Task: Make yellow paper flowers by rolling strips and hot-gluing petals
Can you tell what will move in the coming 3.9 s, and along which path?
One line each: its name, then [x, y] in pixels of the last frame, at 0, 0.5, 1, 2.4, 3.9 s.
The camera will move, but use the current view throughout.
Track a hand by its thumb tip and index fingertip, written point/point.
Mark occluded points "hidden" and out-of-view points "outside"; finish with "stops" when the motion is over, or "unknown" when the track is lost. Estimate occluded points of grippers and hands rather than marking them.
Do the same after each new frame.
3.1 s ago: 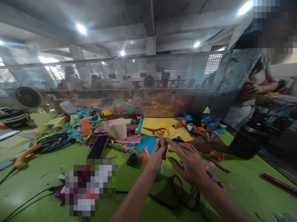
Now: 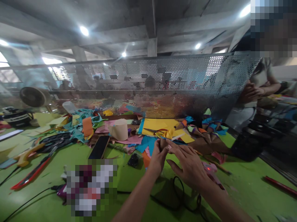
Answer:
left hand: [170, 145]/[165, 142] [169, 145]/[165, 141] [167, 144]/[168, 142] [164, 141]/[171, 146] [162, 139]/[171, 146]

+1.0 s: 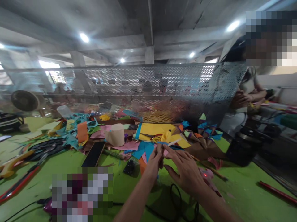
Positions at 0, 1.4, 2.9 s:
left hand: [163, 150]/[164, 148] [160, 147]/[168, 151] [159, 145]/[168, 152]

